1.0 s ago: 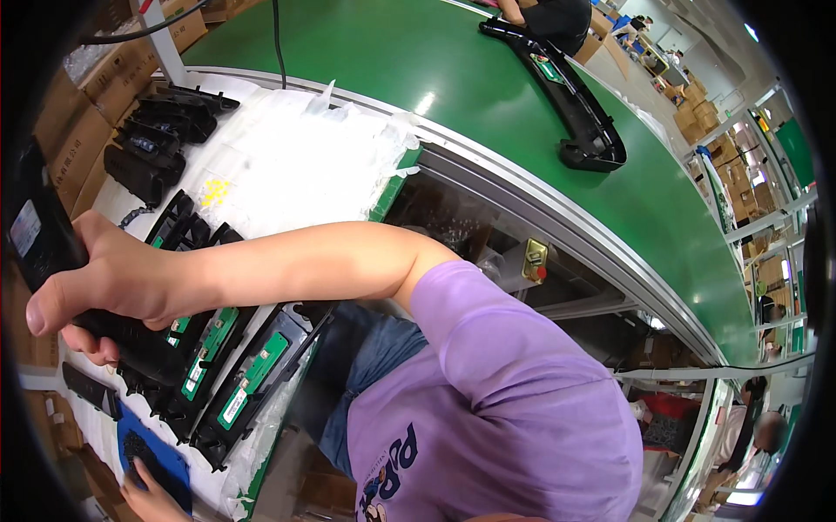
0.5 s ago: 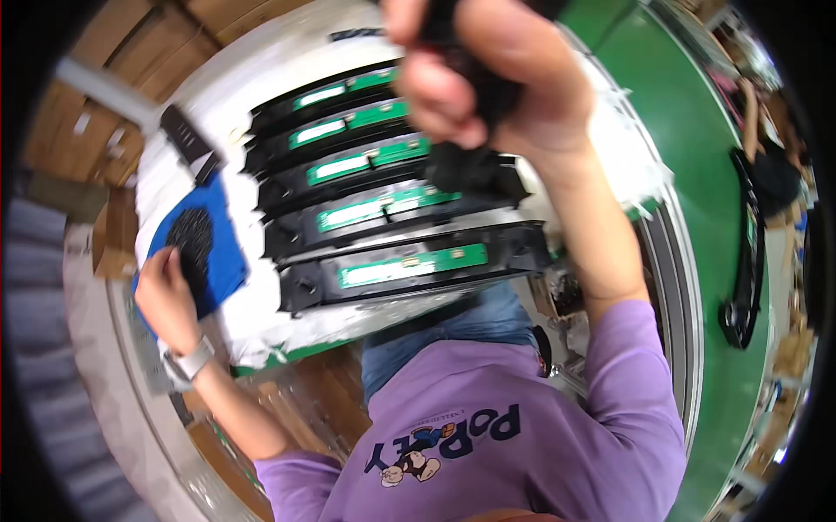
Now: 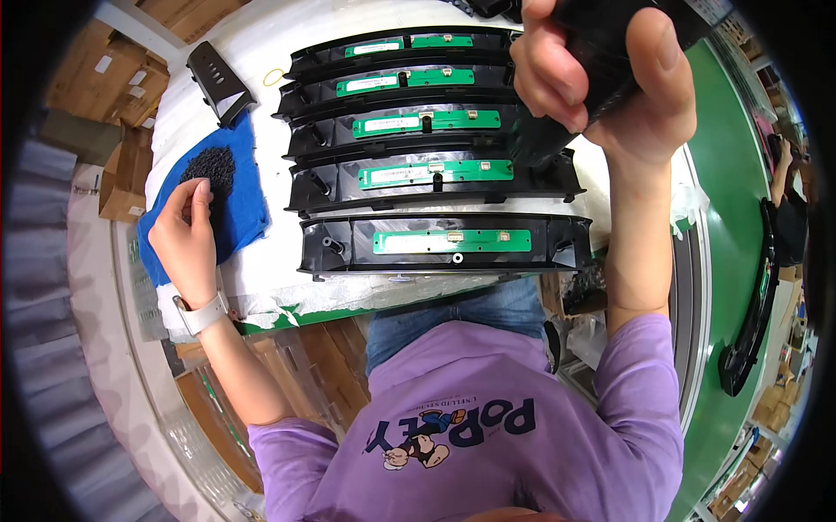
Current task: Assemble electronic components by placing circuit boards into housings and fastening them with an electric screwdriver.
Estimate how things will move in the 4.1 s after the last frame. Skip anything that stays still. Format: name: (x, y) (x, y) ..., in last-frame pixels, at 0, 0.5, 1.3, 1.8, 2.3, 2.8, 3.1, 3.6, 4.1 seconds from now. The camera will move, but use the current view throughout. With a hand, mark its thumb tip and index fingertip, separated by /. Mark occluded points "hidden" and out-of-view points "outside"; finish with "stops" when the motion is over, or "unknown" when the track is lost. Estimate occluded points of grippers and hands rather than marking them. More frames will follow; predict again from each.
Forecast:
black electric screwdriver: (604, 63) (625, 57) (644, 104) (623, 80) (608, 79) (595, 77) (604, 80) (621, 80) (615, 84)
small black screw: hidden hidden (465, 148) (460, 153) (459, 162) (443, 155) (469, 183) hidden hidden
left hand: (203, 183)/(200, 183) (305, 161)/(313, 156) (453, 140)/(464, 131) (442, 158)/(450, 140) (440, 165)/(445, 144) (431, 156)/(433, 139) (397, 124)/(406, 116) (393, 165)/(391, 160) (397, 176)/(395, 166)
right hand: (644, 10)/outside (687, 29)/outside unknown

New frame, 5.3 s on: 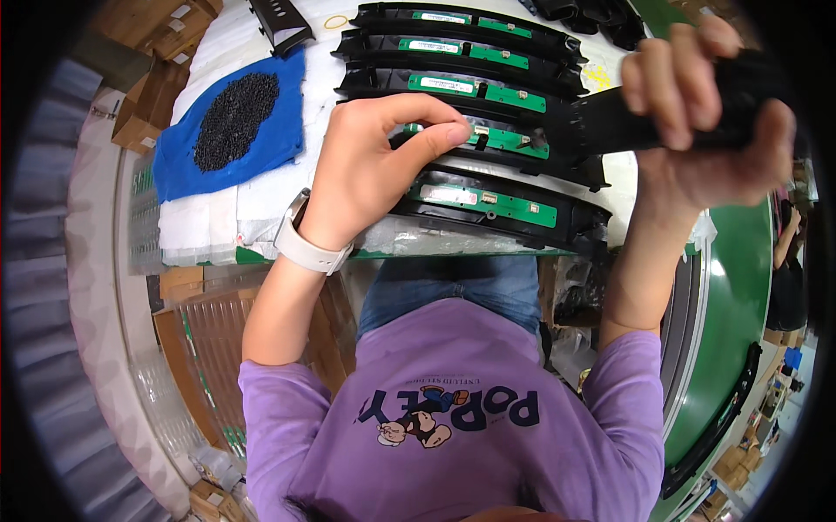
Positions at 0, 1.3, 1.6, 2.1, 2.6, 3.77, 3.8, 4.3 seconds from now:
black electric screwdriver: (666, 114) (637, 124) (642, 137) (635, 148) (618, 164) (619, 189) (617, 189) (579, 191)
left hand: (457, 131)/(455, 126) (456, 180)/(460, 177) (479, 179)/(480, 177) (457, 211)/(464, 197) (471, 198)/(465, 193) (443, 211)/(445, 203) (442, 213)/(443, 204) (243, 112)/(206, 109)
right hand: (768, 122)/(688, 32) (781, 128)/(713, 44) (769, 114)/(702, 45) (735, 149)/(634, 69) (662, 236)/(585, 138) (795, 273)/(770, 148) (793, 275)/(770, 148) (740, 321)/(617, 92)

